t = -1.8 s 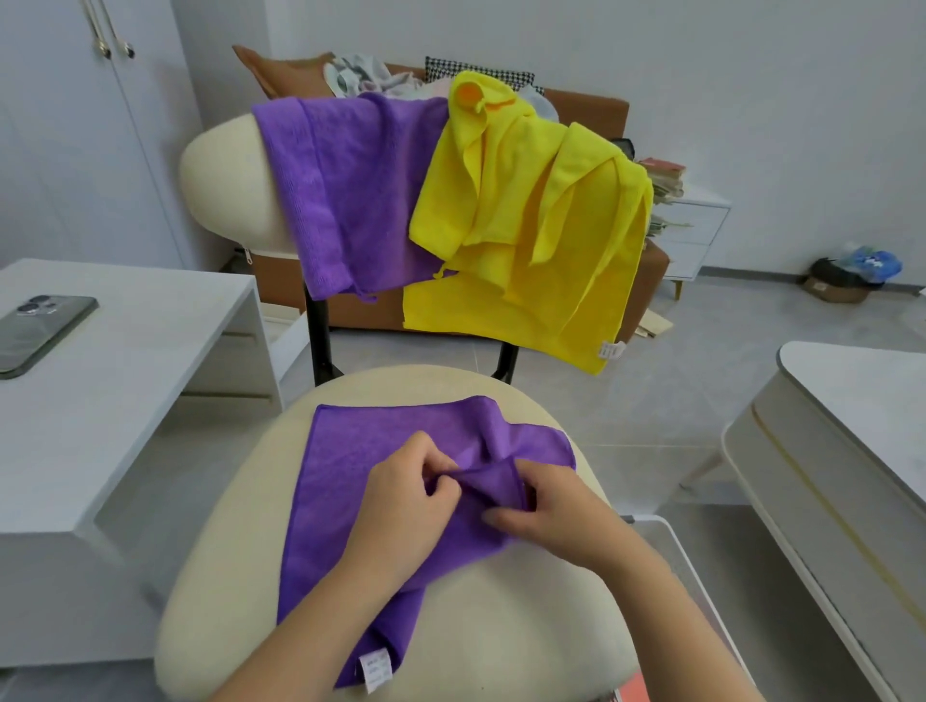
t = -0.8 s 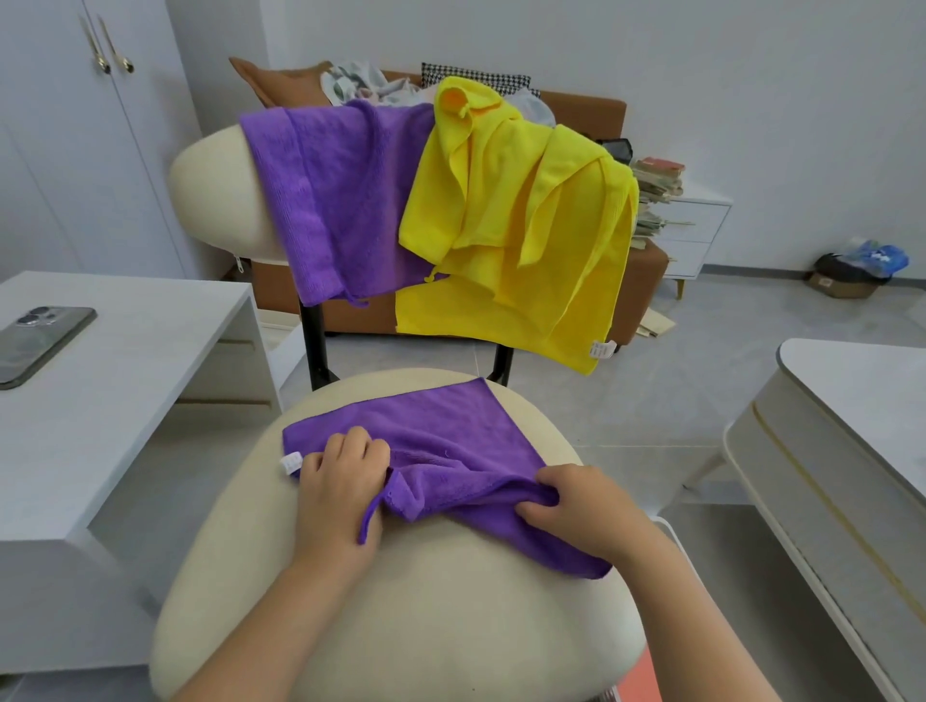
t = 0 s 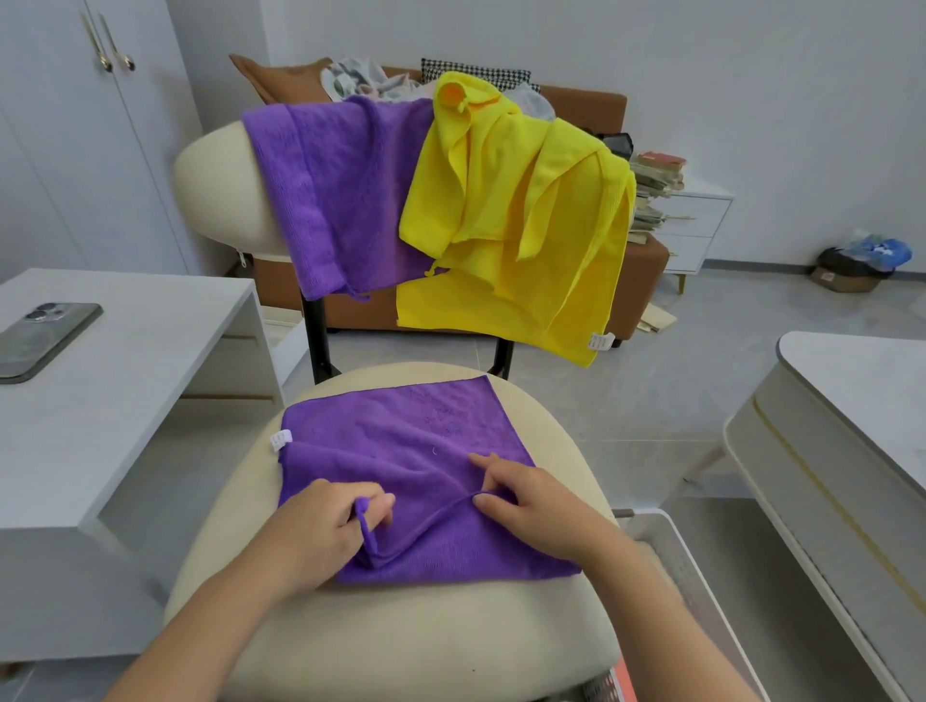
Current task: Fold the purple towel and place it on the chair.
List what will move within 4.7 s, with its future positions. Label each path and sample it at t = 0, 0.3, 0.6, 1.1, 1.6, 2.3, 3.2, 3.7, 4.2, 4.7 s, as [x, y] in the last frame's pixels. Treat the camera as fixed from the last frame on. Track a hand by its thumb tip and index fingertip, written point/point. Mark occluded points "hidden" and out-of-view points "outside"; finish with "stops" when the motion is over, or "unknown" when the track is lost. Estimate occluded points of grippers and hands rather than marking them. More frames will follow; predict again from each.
purple microfiber towel: [422, 482] [429, 478] [443, 476] [430, 482] [432, 524] [418, 518] [411, 515] [449, 554] [450, 572] [456, 563]
left hand: [389, 490]/[374, 524] [394, 480]/[405, 458] [398, 470]/[378, 501] [351, 476]/[323, 486] [325, 501]/[344, 519] [295, 446]/[303, 467] [300, 440]/[300, 443] [338, 466]/[350, 462] [365, 462]/[353, 471] [350, 484]/[354, 470]
right hand: [476, 499]/[492, 510] [481, 491]/[494, 507] [506, 483]/[524, 503] [527, 514]/[535, 512] [554, 507]/[538, 504] [523, 430]/[525, 452] [510, 431]/[511, 432] [566, 483]/[565, 484] [563, 458]/[562, 477] [571, 461]/[566, 465]

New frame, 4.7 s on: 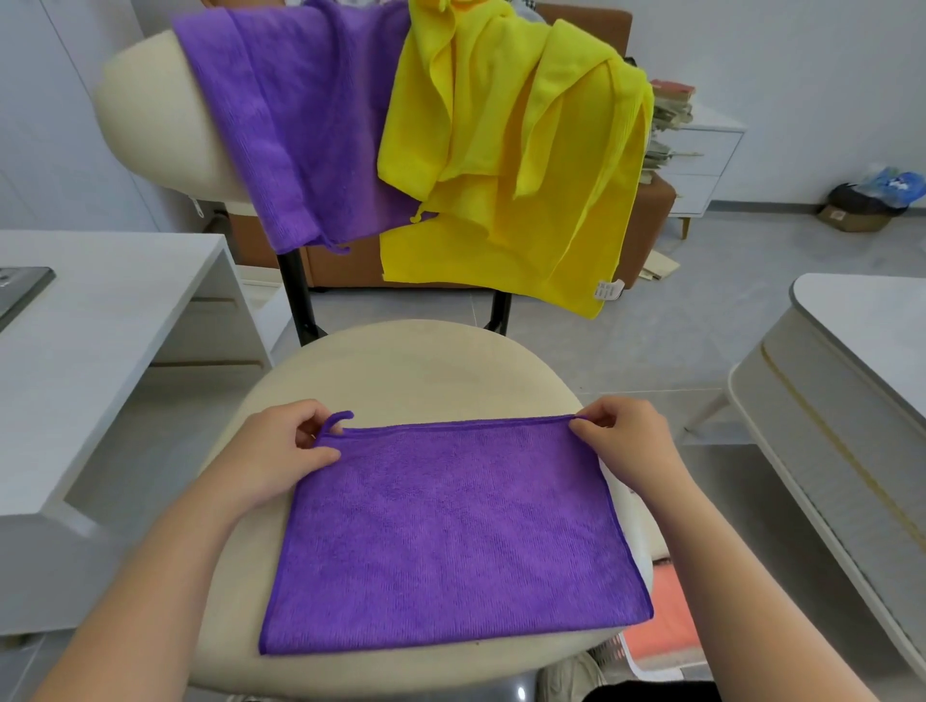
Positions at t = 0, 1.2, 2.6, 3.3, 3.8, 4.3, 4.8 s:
purple microfiber towel: [456, 533] [451, 518] [435, 452] [419, 459] [426, 447] [425, 443] [451, 431]
left hand: [339, 454]/[341, 440] [430, 476]/[410, 408] [425, 525]/[433, 438] [382, 606]/[374, 568] [393, 551]/[376, 553] [379, 530]/[365, 536] [308, 500]/[343, 478]
right hand: [577, 421]/[572, 425] [469, 458]/[489, 404] [483, 449]/[476, 403] [497, 451]/[497, 401] [399, 559]/[391, 529] [384, 567]/[380, 518] [455, 495]/[461, 521]

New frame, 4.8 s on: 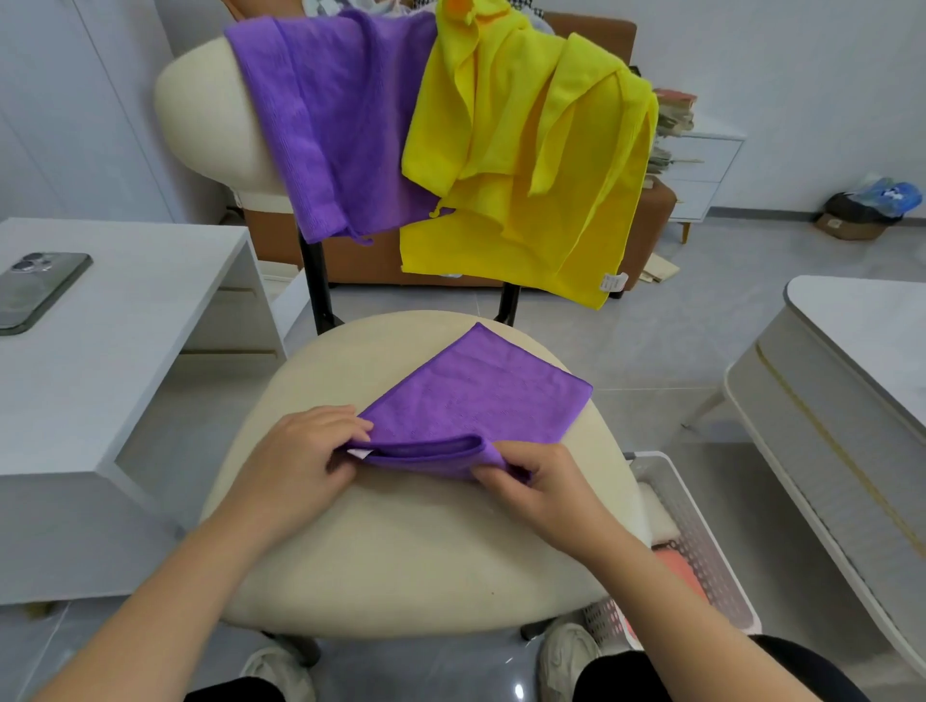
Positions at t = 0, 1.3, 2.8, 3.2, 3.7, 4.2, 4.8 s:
purple microfiber towel: [470, 405] [462, 436] [474, 436] [468, 437] [439, 437] [437, 440] [435, 445]
left hand: [340, 466]/[370, 447] [384, 402]/[386, 420] [477, 434]/[469, 383] [416, 388]/[413, 381] [366, 425]/[368, 446] [396, 463]/[333, 517] [360, 461]/[337, 481]
right hand: [475, 460]/[480, 483] [528, 389]/[539, 417] [536, 450]/[530, 450] [526, 382]/[516, 374] [453, 421]/[463, 379] [452, 427]/[457, 383] [451, 429]/[454, 385]

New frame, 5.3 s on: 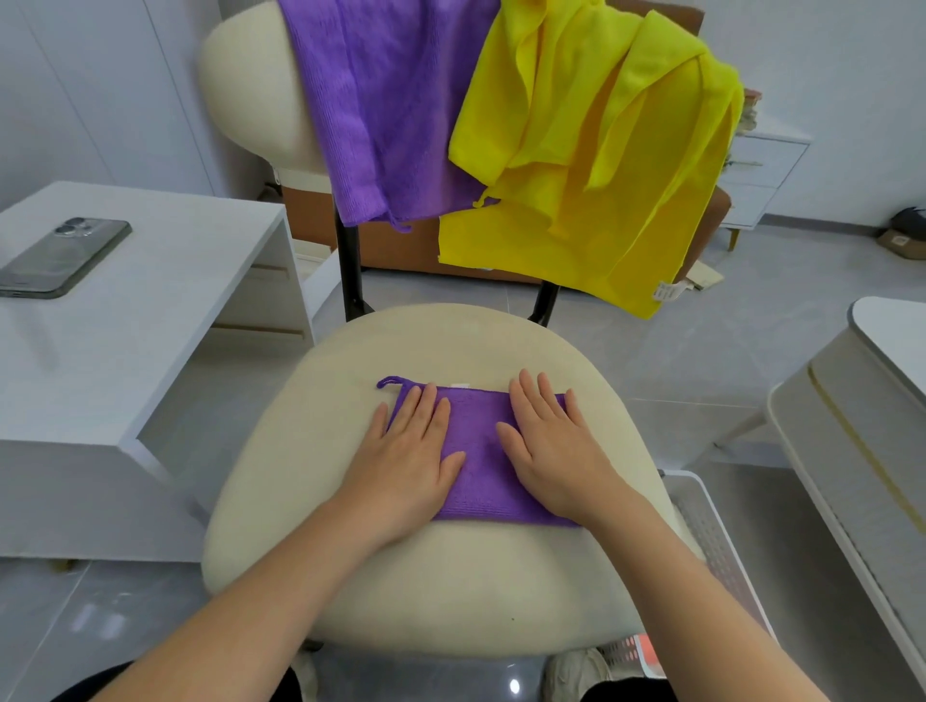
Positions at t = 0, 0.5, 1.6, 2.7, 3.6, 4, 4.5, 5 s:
purple microfiber towel: [476, 454] [470, 452] [503, 448] [507, 434] [501, 429] [506, 414] [504, 420] [513, 420]
left hand: [459, 451]/[446, 387] [457, 435]/[439, 383] [441, 420]/[451, 436] [426, 498]/[464, 448] [461, 433]/[453, 457] [443, 376]/[426, 414] [438, 375]/[426, 403] [454, 387]/[463, 398]
right hand: [500, 418]/[512, 371] [483, 451]/[493, 391] [603, 459]/[551, 439] [537, 481]/[510, 448] [551, 445]/[556, 473] [566, 399]/[575, 430] [558, 398]/[558, 391] [581, 411]/[562, 387]

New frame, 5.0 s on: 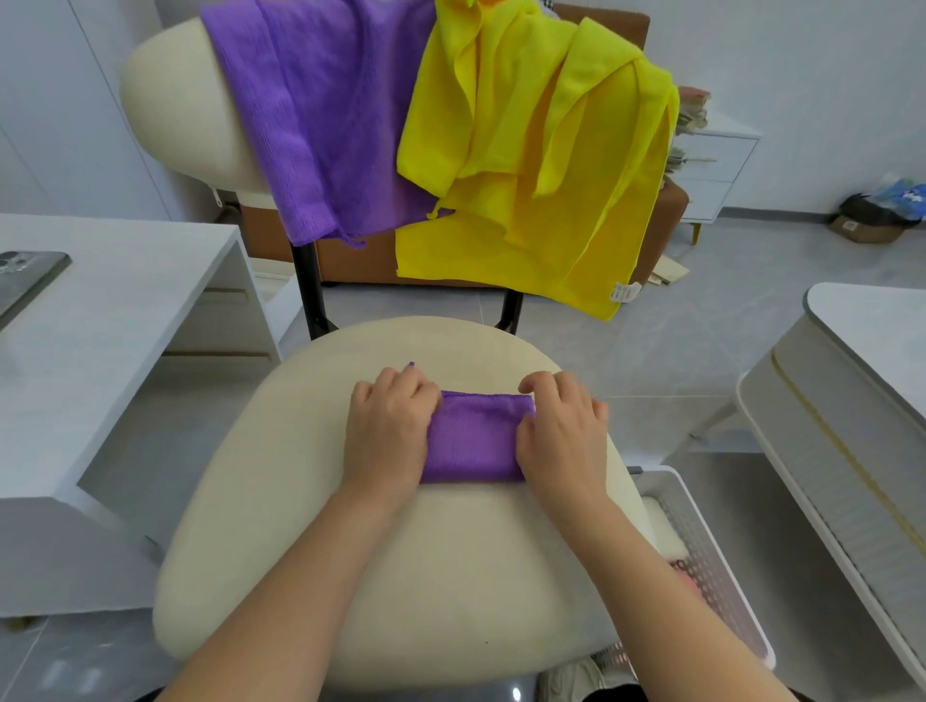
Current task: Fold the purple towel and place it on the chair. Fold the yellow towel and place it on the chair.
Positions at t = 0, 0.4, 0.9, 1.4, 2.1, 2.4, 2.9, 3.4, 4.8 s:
purple microfiber towel: [473, 436] [465, 434] [465, 430] [432, 426] [327, 407] [327, 382] [340, 377] stops
yellow microfiber towel: [491, 98] [491, 98] [491, 98] [491, 98] [491, 98] [491, 98] [494, 73] [495, 94] [467, 389]
left hand: [416, 405]/[426, 415] [459, 449]/[445, 395] [422, 427]/[429, 414] [365, 373]/[364, 396] [389, 405]/[368, 361] [402, 380]/[367, 345] [441, 84]/[450, 65] outside outside
right hand: [546, 419]/[526, 396] [484, 447]/[478, 400] [509, 466]/[481, 414] [496, 381]/[500, 424] [462, 425]/[469, 397] [469, 414]/[473, 402] [487, 130]/[487, 125] [525, 75]/[533, 47] outside/[551, 11]

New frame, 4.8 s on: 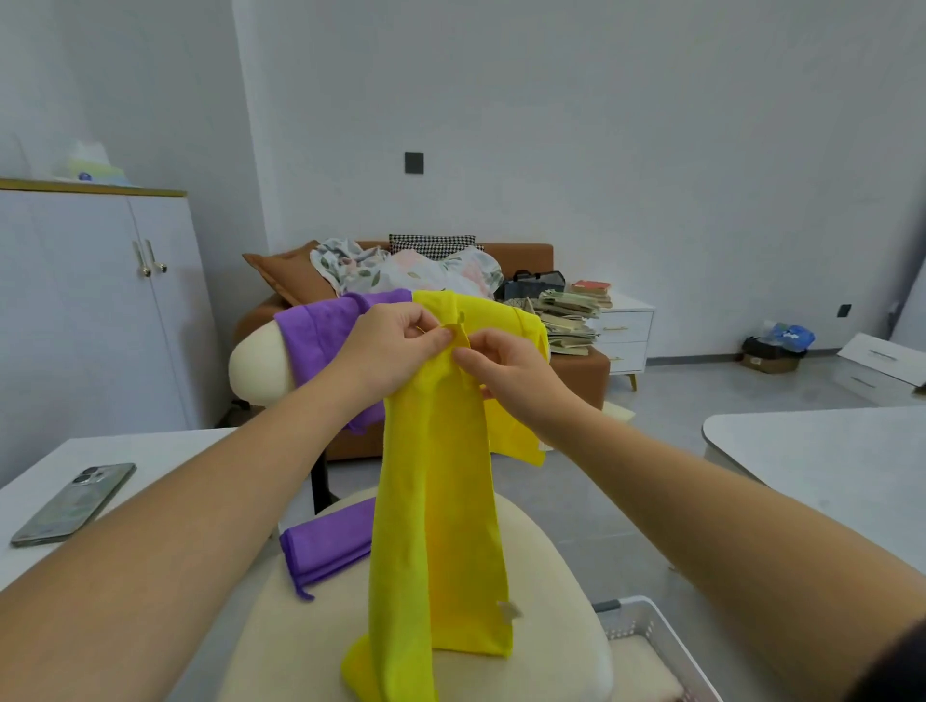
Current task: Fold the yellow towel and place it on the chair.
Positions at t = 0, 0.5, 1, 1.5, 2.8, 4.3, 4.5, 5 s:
yellow microfiber towel: [437, 514] [434, 509] [443, 488] [451, 457] [459, 648] [458, 663] [456, 655] [454, 627]
left hand: [453, 327]/[443, 339] [450, 344]/[441, 363] [382, 392]/[365, 409] [319, 330]/[340, 332] [347, 543]/[349, 573] [365, 582]/[359, 582] [358, 577]/[352, 580] [358, 549]/[344, 551]
right hand: [452, 347]/[448, 353] [459, 336]/[463, 360] [537, 315]/[533, 338] [552, 307]/[534, 320] [568, 547]/[574, 564] [531, 550]/[536, 557] [532, 540]/[546, 547] [544, 535]/[551, 541]

